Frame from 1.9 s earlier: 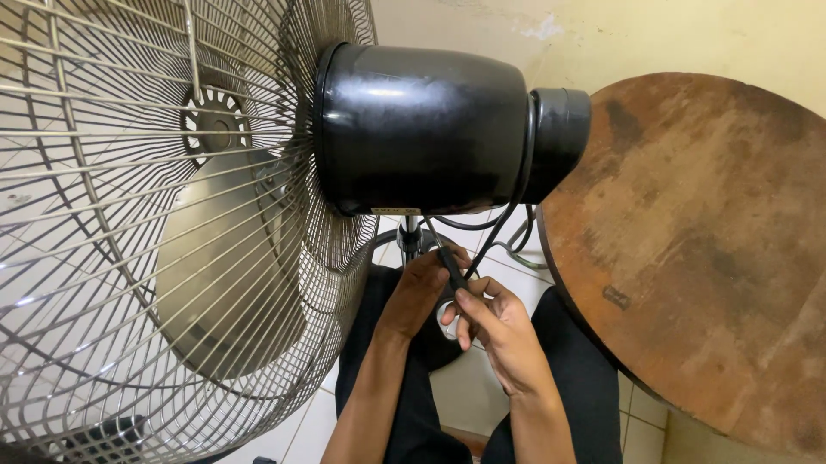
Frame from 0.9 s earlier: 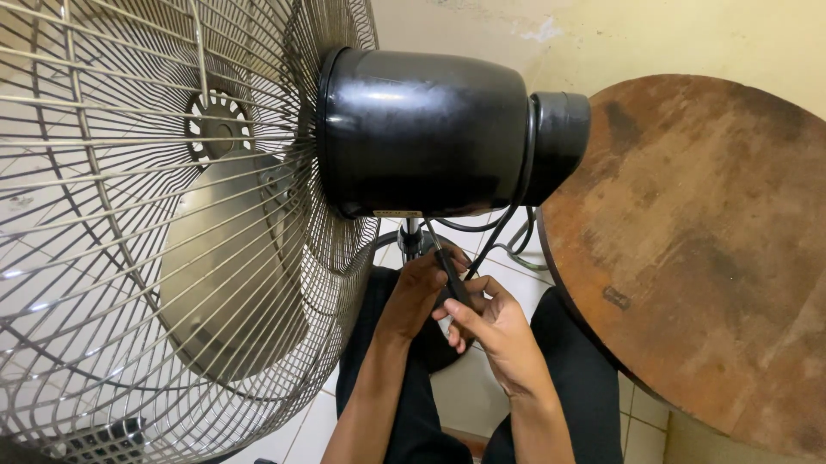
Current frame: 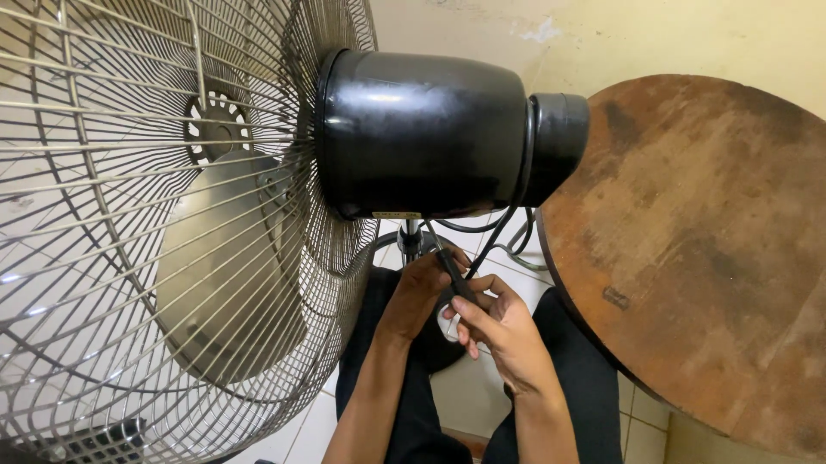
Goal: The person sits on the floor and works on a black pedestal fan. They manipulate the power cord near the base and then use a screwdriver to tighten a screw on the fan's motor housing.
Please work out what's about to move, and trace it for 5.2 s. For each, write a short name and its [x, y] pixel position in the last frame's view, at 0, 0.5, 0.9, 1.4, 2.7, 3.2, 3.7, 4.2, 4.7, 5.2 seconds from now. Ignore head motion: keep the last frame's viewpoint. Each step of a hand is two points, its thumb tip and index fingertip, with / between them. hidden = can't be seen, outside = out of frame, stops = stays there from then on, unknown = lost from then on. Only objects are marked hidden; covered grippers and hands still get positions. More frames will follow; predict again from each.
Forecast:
right hand: [460, 298]/[462, 294] [467, 286]/[461, 293] [457, 292]/[462, 295] [455, 294]/[459, 292] [459, 291]/[454, 293] [464, 285]/[454, 293] [458, 291]/[456, 291] [454, 296]/[457, 292] [469, 283]/[456, 292] [461, 288]/[455, 295]

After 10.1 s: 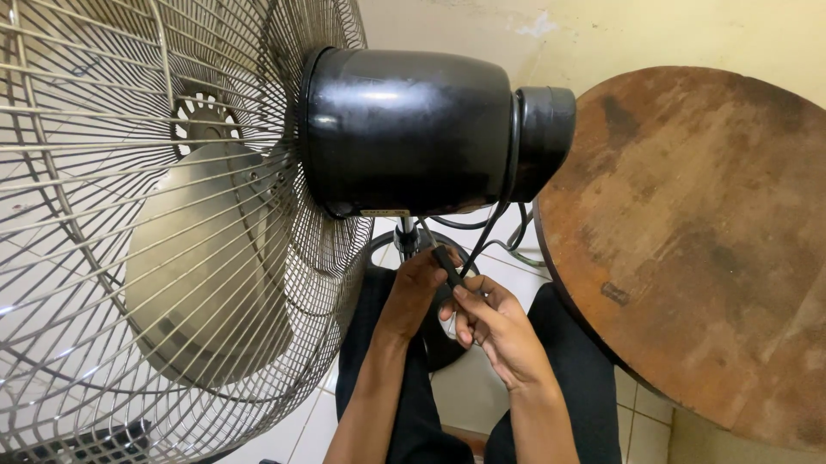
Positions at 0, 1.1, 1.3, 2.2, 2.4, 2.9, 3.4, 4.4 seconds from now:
right hand: [461, 287]/[458, 293] [453, 294]/[455, 291] [456, 292]/[455, 292] [461, 284]/[455, 295] [451, 300]/[453, 296] stops

